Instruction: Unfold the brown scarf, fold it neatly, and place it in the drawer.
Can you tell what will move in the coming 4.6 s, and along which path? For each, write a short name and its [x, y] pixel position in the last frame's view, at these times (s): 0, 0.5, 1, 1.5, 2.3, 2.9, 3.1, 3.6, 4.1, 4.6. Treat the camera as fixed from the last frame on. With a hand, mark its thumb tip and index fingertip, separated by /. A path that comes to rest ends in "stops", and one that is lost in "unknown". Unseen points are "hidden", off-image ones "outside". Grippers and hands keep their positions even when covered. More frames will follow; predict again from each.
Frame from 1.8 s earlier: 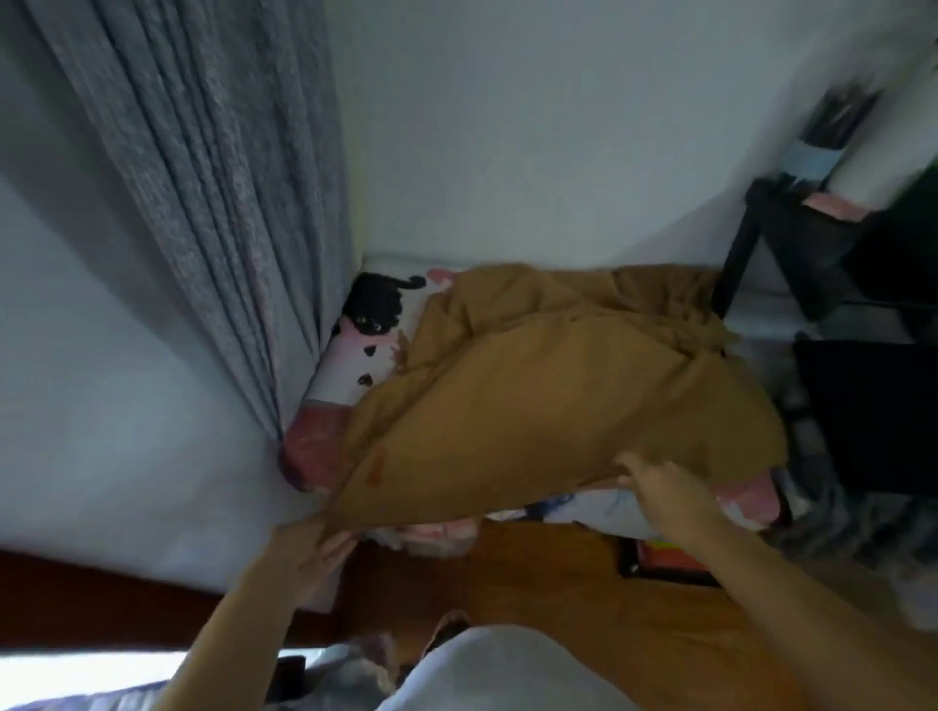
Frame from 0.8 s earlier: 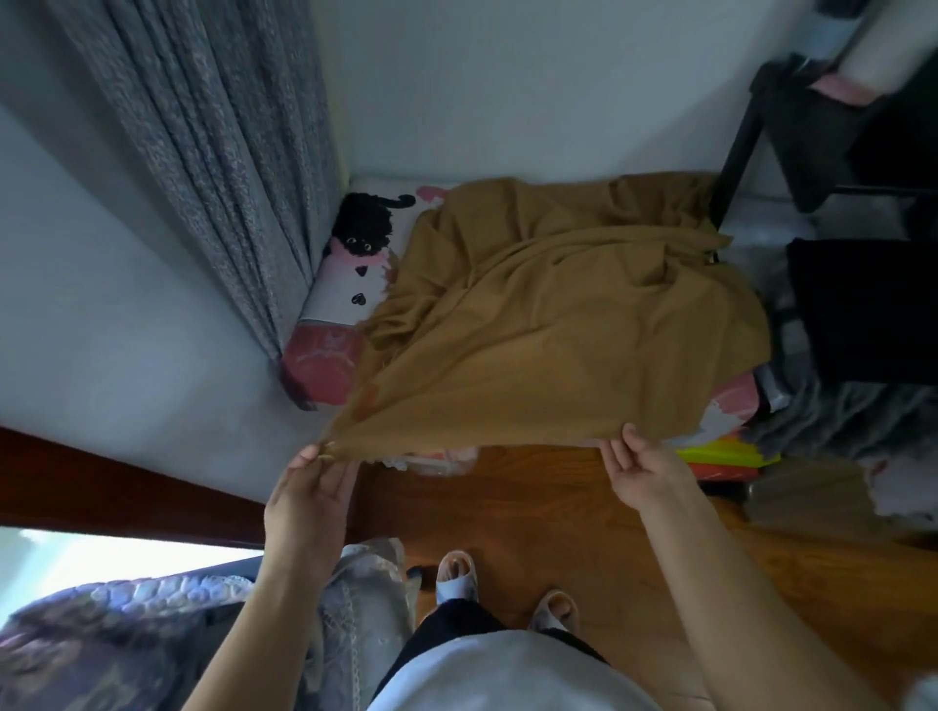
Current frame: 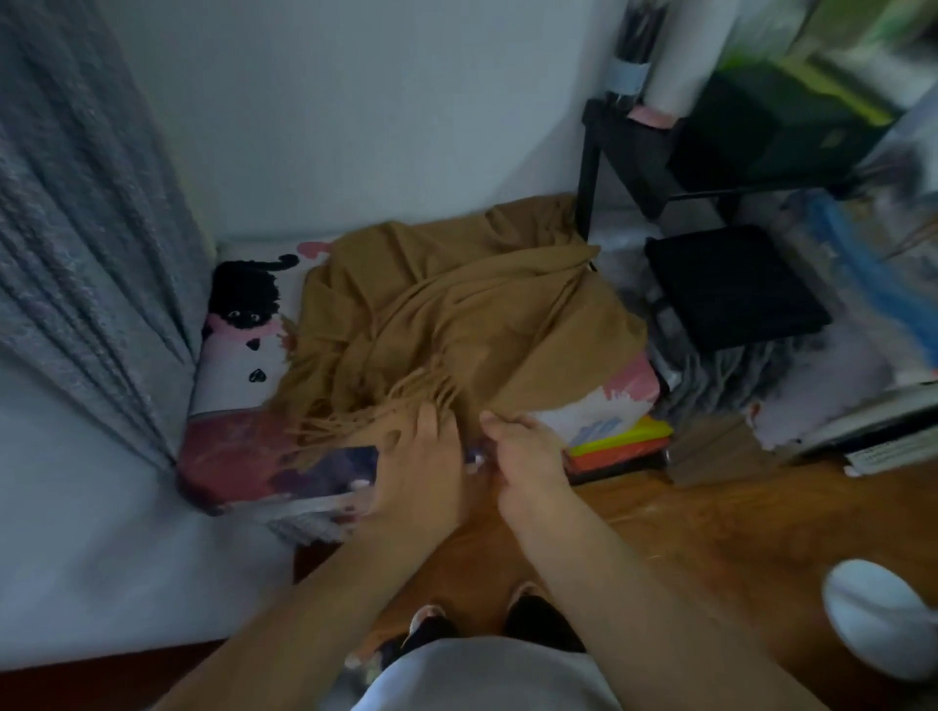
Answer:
brown fringed scarf: [454, 325] [518, 288] [524, 283] [514, 290] [543, 263] [537, 261] [533, 266] [523, 252] [464, 267] [485, 290]
left hand: [479, 453]/[452, 415] [403, 411]/[419, 421] [384, 346]/[385, 384] [388, 332]/[391, 369] [398, 337]/[413, 357] [410, 299]/[394, 338] [409, 304]/[393, 342] [392, 309]/[391, 347] [268, 218]/[266, 268] [320, 236]/[314, 279]
right hand: [480, 418]/[489, 420] [563, 341]/[544, 334] [629, 329]/[620, 318] [525, 374]/[526, 326] [453, 296]/[447, 297] [457, 287]/[456, 295] [451, 297]/[444, 296] [491, 297]/[471, 281] [664, 303]/[662, 287] [578, 403]/[570, 396]

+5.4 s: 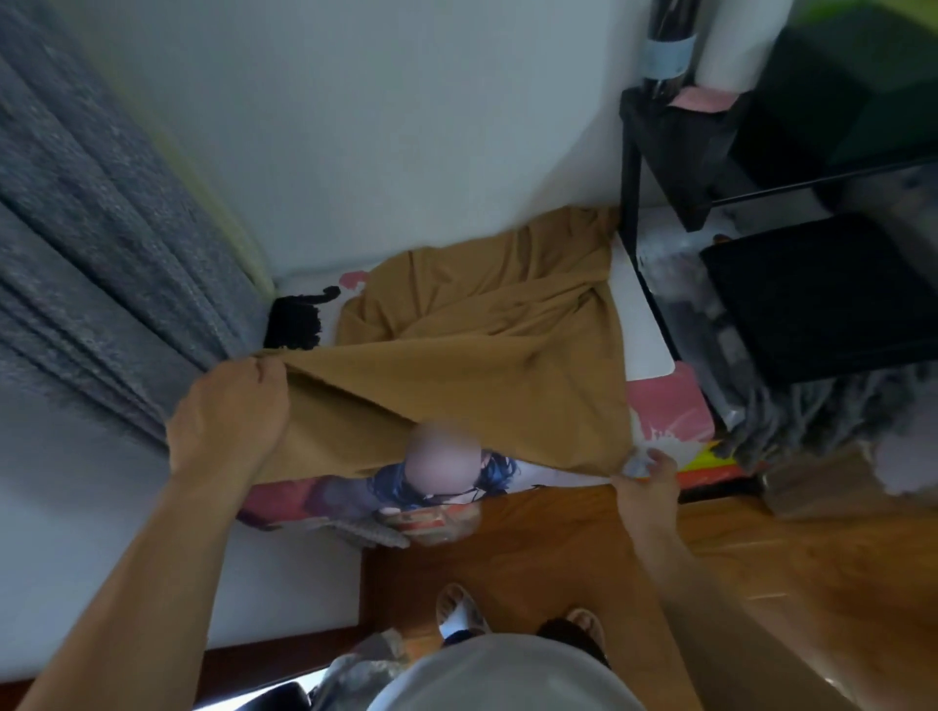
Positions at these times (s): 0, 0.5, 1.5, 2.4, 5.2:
brown fringed scarf: [469, 359] [474, 365] [480, 355] outside [414, 369]
left hand: [261, 359]/[263, 382] [271, 363]/[268, 388] [253, 370]/[263, 400] outside unknown
right hand: [612, 472]/[641, 458] [584, 478]/[609, 464] [680, 458]/[679, 448] unknown

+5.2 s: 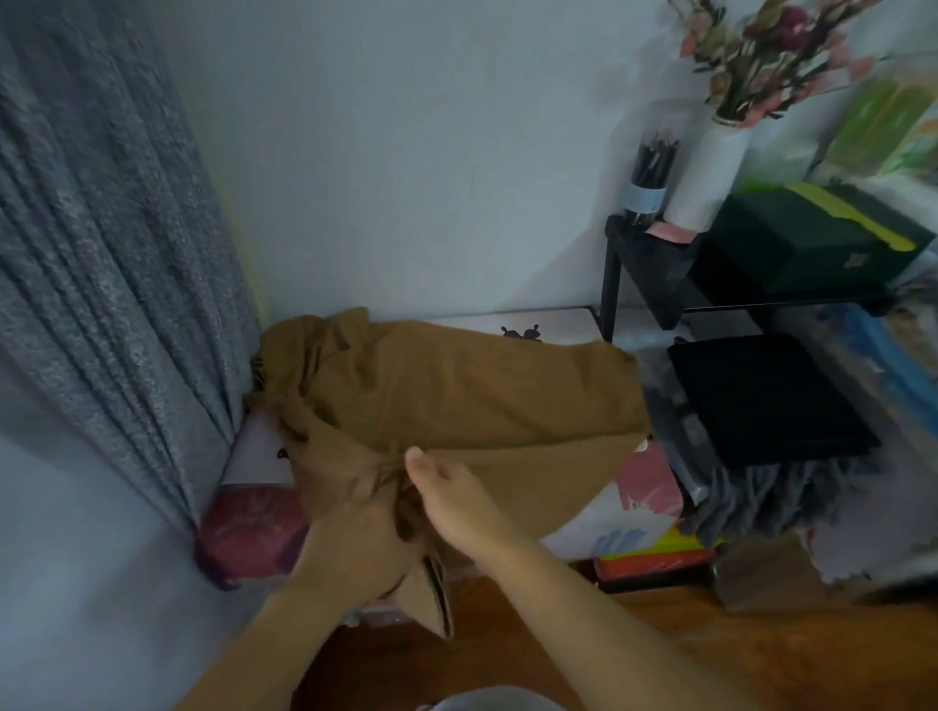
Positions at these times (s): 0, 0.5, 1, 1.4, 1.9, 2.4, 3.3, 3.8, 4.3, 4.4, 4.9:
brown fringed scarf: [447, 410] [461, 399] [479, 404] [455, 382] [449, 384] [445, 392] [472, 412] [472, 403] [455, 409] [434, 402] [373, 354]
right hand: [414, 447]/[402, 489] [473, 458]/[452, 470] [627, 372]/[632, 385] [513, 411]/[504, 406] [483, 427]/[467, 419] [503, 427]/[476, 410] [606, 355]/[580, 333] [573, 276]/[542, 267] [542, 216]/[538, 211] [558, 154]/[555, 141] unknown

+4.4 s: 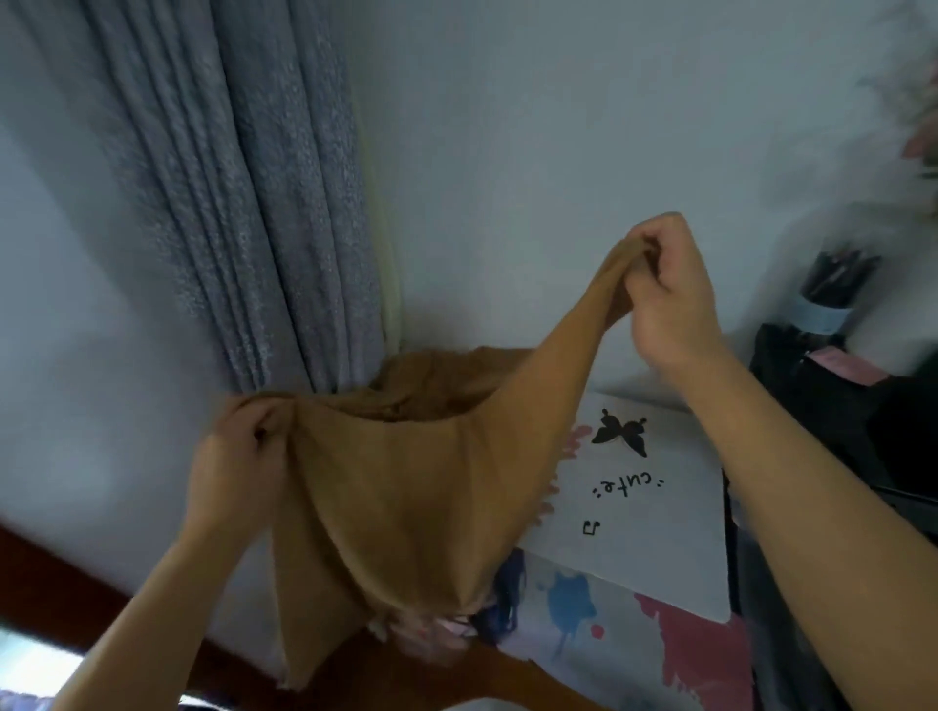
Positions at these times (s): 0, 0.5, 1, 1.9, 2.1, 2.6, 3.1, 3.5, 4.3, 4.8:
brown fringed scarf: [418, 476] [296, 434] [392, 555] outside outside outside outside outside outside [502, 395]
left hand: [281, 423]/[298, 412] outside outside outside outside outside outside outside outside [314, 45]/[328, 36]

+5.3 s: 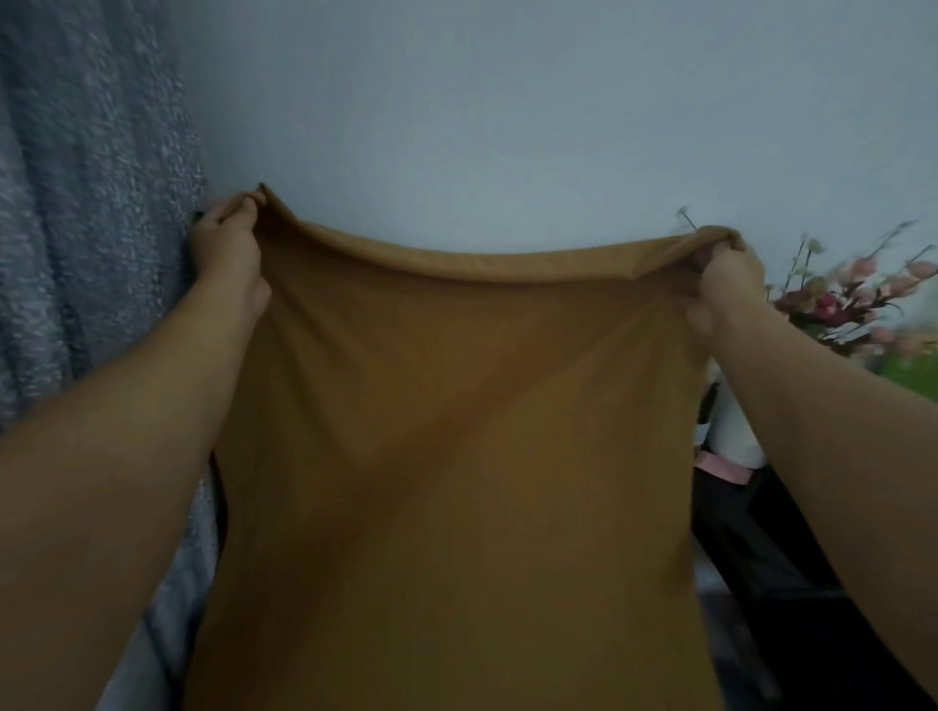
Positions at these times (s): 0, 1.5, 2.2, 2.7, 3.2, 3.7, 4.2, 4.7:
brown fringed scarf: [462, 491] [452, 689] [448, 699] [461, 702] [491, 706] outside [460, 703] [456, 710]
left hand: [255, 208]/[267, 203] [235, 564]/[242, 552] outside outside outside outside outside outside
right hand: [711, 245]/[692, 240] [670, 568]/[666, 546] outside outside outside outside outside outside

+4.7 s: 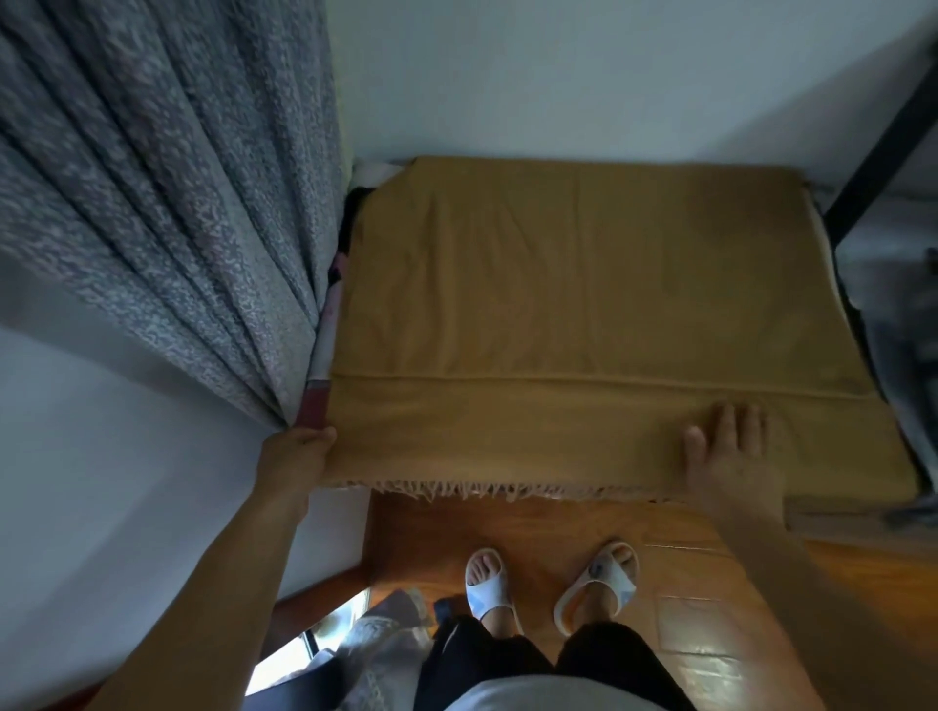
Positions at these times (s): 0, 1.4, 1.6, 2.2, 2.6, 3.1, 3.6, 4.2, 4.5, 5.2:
brown fringed scarf: [601, 330] [564, 318] [593, 327] [609, 326] [630, 311] [660, 290] [610, 320] [604, 325] [604, 324] [584, 328]
left hand: [334, 429]/[333, 431] [548, 411]/[534, 366] [567, 413]/[581, 367] [540, 375]/[497, 367] unknown
right hand: [691, 420]/[722, 419] [845, 450]/[864, 426] [749, 460]/[749, 419] [832, 378]/[808, 384] unknown

